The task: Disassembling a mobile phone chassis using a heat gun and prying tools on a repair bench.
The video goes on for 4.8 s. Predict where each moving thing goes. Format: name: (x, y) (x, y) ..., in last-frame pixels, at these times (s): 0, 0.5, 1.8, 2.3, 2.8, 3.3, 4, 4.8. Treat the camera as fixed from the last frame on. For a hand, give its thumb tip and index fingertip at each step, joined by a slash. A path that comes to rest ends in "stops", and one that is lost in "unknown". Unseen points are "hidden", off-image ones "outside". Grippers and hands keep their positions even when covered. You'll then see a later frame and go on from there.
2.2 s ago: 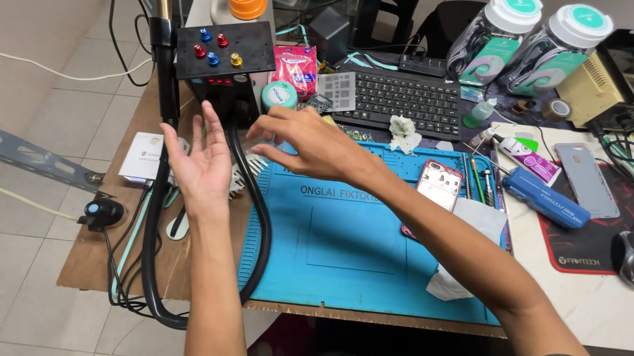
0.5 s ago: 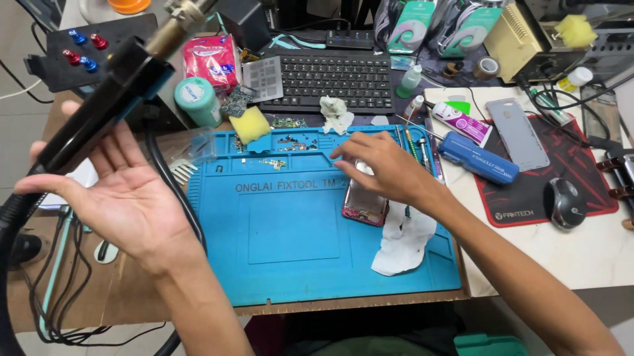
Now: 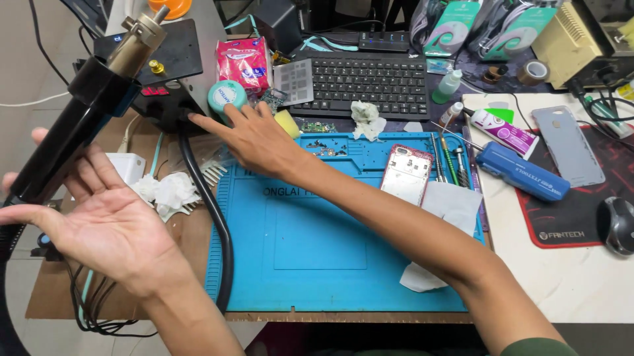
black hot air gun with hose: (74, 124) (76, 116) (112, 107) (208, 117) (375, 138) (445, 75) (446, 91) (445, 105)
left hand: (10, 221)/(5, 171) (12, 211)/(26, 155) (63, 195)/(64, 160) (125, 186)/(133, 126) (287, 136)/(333, 111) (482, 62)/(464, 52) (501, 74)/(468, 115) (501, 87)/(475, 131)
right hand: (237, 134)/(191, 114) (229, 128)/(179, 109) (220, 127)/(182, 108) (318, 196)/(308, 186) (507, 147)/(500, 144) (510, 146)/(505, 140) (483, 158)/(480, 156) (496, 153)/(493, 151)

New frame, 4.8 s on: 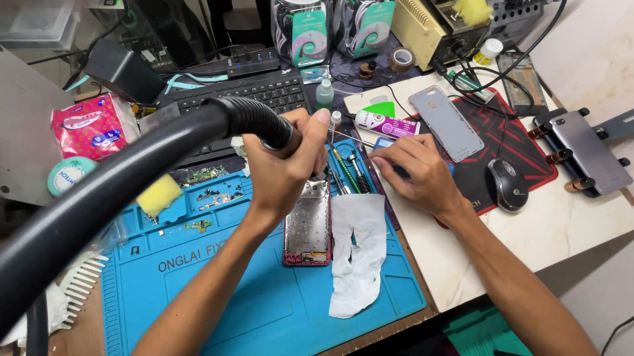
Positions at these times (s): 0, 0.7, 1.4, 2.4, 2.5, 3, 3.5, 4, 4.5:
black hot air gun with hose: (285, 140) (300, 164) (289, 168) (278, 152) (275, 148) (268, 138) (261, 132) (277, 136) (278, 136)
left hand: (327, 113)/(318, 163) (343, 134)/(320, 183) (335, 134)/(319, 188) (318, 119)/(301, 173) (317, 117)/(299, 170) (312, 111)/(287, 156) (303, 105)/(280, 153) (316, 110)/(293, 153) (315, 110)/(298, 156)
right hand: (374, 158)/(372, 156) (488, 184)/(510, 157) (497, 189)/(506, 163) (510, 175)/(531, 156) (548, 170)/(560, 154) (513, 189)/(493, 163) (364, 158)/(361, 156) (406, 126)/(401, 128) (404, 126)/(399, 128)

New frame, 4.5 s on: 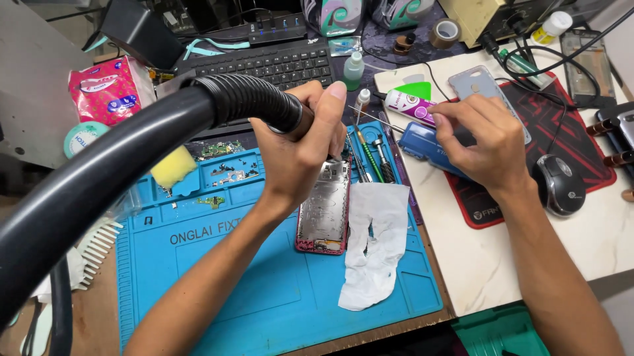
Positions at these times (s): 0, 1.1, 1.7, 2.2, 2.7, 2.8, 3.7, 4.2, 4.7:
left hand: (343, 89)/(318, 142) (341, 82)/(302, 132) (347, 87)/(313, 138) (354, 95)/(325, 140) (349, 89)/(316, 137) (349, 89)/(315, 135) (350, 88)/(315, 137) (352, 89)/(317, 139) (349, 88)/(312, 135)

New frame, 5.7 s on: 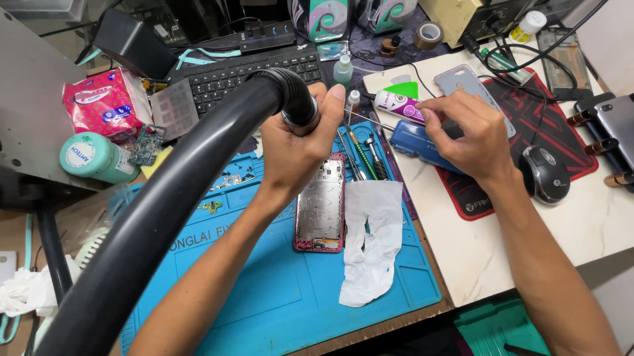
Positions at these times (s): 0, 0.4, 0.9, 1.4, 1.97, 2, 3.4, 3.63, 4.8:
black hot air gun with hose: (302, 115) (302, 118) (301, 116) (301, 116) (301, 116) (301, 116) (293, 112) (289, 110) (295, 112)
left hand: (340, 89)/(325, 138) (344, 90)/(327, 140) (342, 88)/(325, 138) (342, 89)/(325, 139) (343, 89)/(325, 140) (342, 88)/(325, 138) (328, 81)/(316, 135) (328, 79)/(321, 138) (334, 83)/(323, 137)

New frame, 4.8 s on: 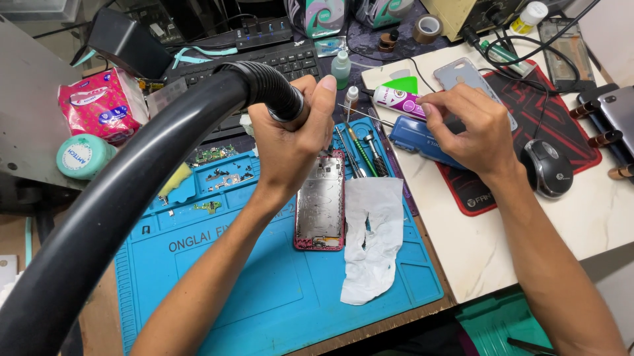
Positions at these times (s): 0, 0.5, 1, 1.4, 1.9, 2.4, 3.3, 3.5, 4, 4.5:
left hand: (331, 80)/(321, 135) (343, 87)/(328, 138) (339, 84)/(327, 137) (340, 84)/(328, 137) (334, 80)/(320, 136) (339, 84)/(323, 135) (336, 82)/(327, 135) (332, 78)/(320, 134) stops

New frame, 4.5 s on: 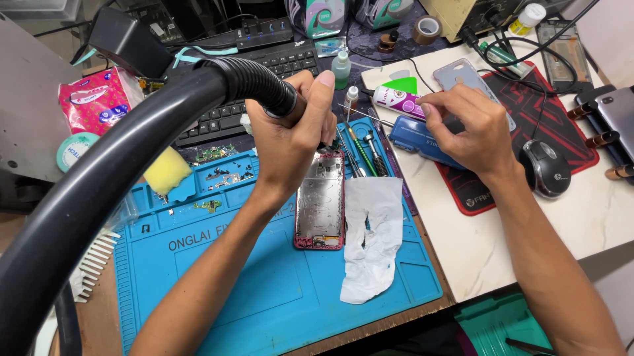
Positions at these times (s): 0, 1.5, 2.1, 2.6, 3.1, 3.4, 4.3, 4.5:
black hot air gun with hose: (288, 106) outside outside outside outside outside hidden hidden
left hand: (332, 76)/(324, 130) outside outside outside outside outside/(26, 196) (325, 197)/(296, 139) (325, 194)/(295, 143)
right hand: (425, 102)/(422, 100) outside outside/(149, 347) outside/(138, 348) outside/(146, 348) (192, 341)/(189, 315) (405, 152)/(407, 114) (408, 154)/(412, 117)

